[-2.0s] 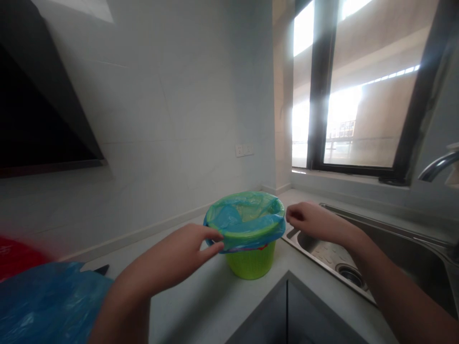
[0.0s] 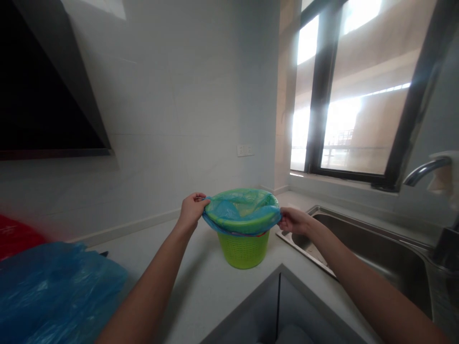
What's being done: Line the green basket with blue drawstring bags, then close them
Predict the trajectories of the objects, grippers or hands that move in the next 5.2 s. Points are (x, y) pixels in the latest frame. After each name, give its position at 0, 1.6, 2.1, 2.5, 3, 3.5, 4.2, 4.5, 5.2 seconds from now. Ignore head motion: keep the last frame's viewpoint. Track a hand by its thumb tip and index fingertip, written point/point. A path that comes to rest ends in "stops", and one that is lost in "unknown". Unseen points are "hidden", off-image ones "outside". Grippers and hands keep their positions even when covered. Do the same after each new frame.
blue drawstring bag: (242, 211) (247, 213) (246, 213) (249, 213) (248, 213) (251, 212) (252, 213) (251, 213) (254, 208)
green plastic basket: (244, 234) (244, 234) (248, 239) (251, 239) (251, 239) (252, 238) (252, 239) (250, 239) (254, 234)
right hand: (276, 214)/(279, 214) (288, 202)/(286, 207) (282, 204)/(283, 208) (283, 202)/(288, 205) (283, 207)/(285, 208) (284, 200)/(285, 196) (282, 194)/(281, 185) (287, 215)/(290, 220) (286, 204)/(288, 210)

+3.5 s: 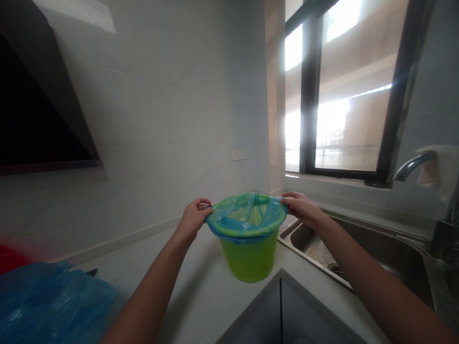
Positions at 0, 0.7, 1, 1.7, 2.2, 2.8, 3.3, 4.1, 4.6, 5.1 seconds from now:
blue drawstring bag: (247, 217) (248, 218) (247, 218) (250, 212) (251, 216) (250, 218) (247, 219) (244, 219) (246, 220) (237, 218)
green plastic basket: (248, 244) (248, 245) (247, 245) (251, 239) (250, 243) (249, 246) (248, 248) (245, 248) (246, 247) (237, 246)
left hand: (216, 211)/(211, 204) (215, 213)/(214, 217) (209, 211)/(208, 211) (214, 210)/(211, 212) (217, 206)/(213, 205) (220, 217)/(218, 223) (211, 213)/(210, 218) (208, 209)/(204, 210) (213, 202)/(208, 204) (201, 202)/(197, 203)
right hand: (279, 202)/(280, 198) (277, 196)/(276, 187) (284, 217)/(286, 222) (281, 206)/(284, 212) (283, 202)/(284, 201) (279, 199)/(278, 198) (279, 203)/(280, 215) (277, 202)/(283, 202) (275, 201)/(278, 199) (275, 205)/(273, 202)

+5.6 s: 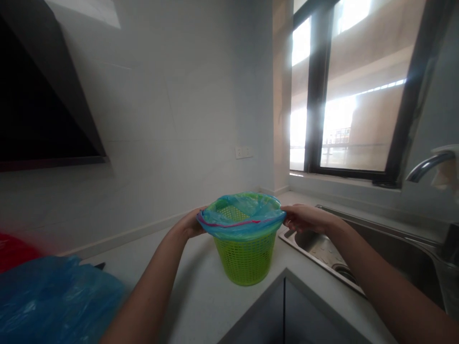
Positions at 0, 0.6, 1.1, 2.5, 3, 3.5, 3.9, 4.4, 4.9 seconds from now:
blue drawstring bag: (242, 216) (245, 218) (242, 220) (241, 222) (242, 221) (240, 232) (237, 231) (244, 230) (236, 226)
green plastic basket: (245, 245) (251, 243) (250, 245) (247, 248) (246, 251) (245, 260) (240, 260) (243, 262) (244, 253)
left hand: (219, 217)/(221, 213) (210, 201)/(209, 205) (208, 205)/(205, 213) unknown
right hand: (279, 206)/(285, 222) (285, 195)/(291, 208) (280, 200)/(280, 204) (272, 222)/(270, 225) (277, 209)/(272, 202) (276, 218)/(267, 201) (277, 210)/(275, 210) (276, 207)/(275, 209) (254, 196)/(259, 201)

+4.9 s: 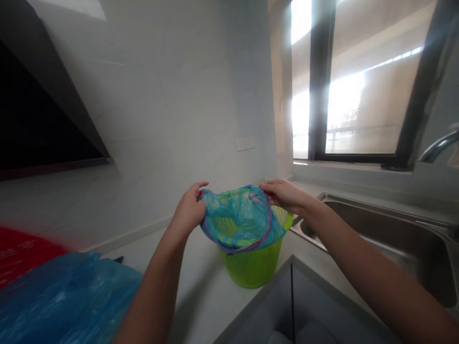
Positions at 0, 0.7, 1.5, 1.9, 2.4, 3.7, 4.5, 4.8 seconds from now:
blue drawstring bag: (240, 218) (237, 212) (238, 206) (243, 204) (238, 205) (240, 205) (245, 204) (243, 203)
left hand: (206, 204)/(210, 185) (200, 200)/(203, 183) (190, 192)/(178, 183) (202, 199)/(201, 203) unknown
right hand: (256, 187)/(262, 193) (270, 166)/(272, 169) (286, 165)/(292, 167) (300, 163)/(307, 162) (297, 165)/(306, 164) (291, 177)/(296, 174) (298, 171)/(302, 168) (292, 172)/(294, 171)

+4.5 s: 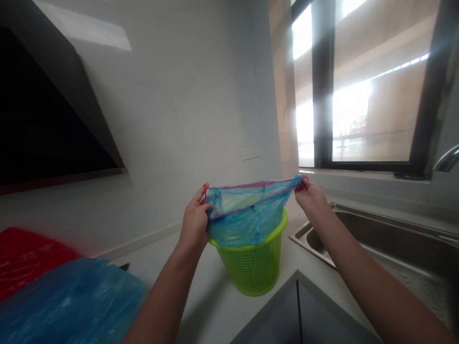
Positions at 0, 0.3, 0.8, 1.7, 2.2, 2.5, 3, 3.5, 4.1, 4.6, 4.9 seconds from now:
blue drawstring bag: (247, 213) (245, 212) (244, 210) (242, 212) (243, 213) (246, 214) (247, 215) (247, 229) stops
left hand: (216, 206)/(208, 184) (209, 211)/(204, 185) (187, 196)/(178, 183) (185, 196)/(176, 176) (190, 192)/(182, 174) (212, 195)/(193, 177) (202, 191)/(197, 185) (233, 194)/(232, 211) (250, 212)/(250, 210) (253, 213)/(259, 207) (251, 202)/(254, 202)
right hand: (302, 180)/(305, 177) (296, 181)/(297, 179) (291, 186)/(295, 178) (284, 191)/(286, 186) (283, 191)/(287, 186) (294, 182)/(297, 179) (303, 172)/(304, 172) (261, 187)/(263, 192) (246, 204)/(250, 210) stops

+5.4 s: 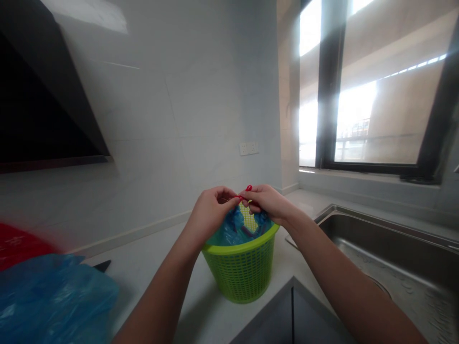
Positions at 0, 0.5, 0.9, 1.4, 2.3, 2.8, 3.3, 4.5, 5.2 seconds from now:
blue drawstring bag: (240, 229) (240, 231) (240, 230) (239, 230) (238, 215) (238, 208) (239, 209) (228, 220) (243, 224)
left hand: (245, 199)/(239, 201) (245, 198)/(240, 196) (247, 201)/(245, 198) (235, 195)/(234, 197) (218, 190)/(218, 184) (195, 192)/(189, 188) (203, 181)/(206, 184) (208, 190)/(197, 185) (236, 210)/(254, 184)
right hand: (239, 196)/(246, 205) (239, 193)/(244, 192) (236, 192)/(247, 197) (240, 201)/(237, 205) (251, 186)/(247, 187) (269, 182)/(274, 179) (263, 178)/(265, 178) (226, 225)/(224, 199) (237, 199)/(235, 199)

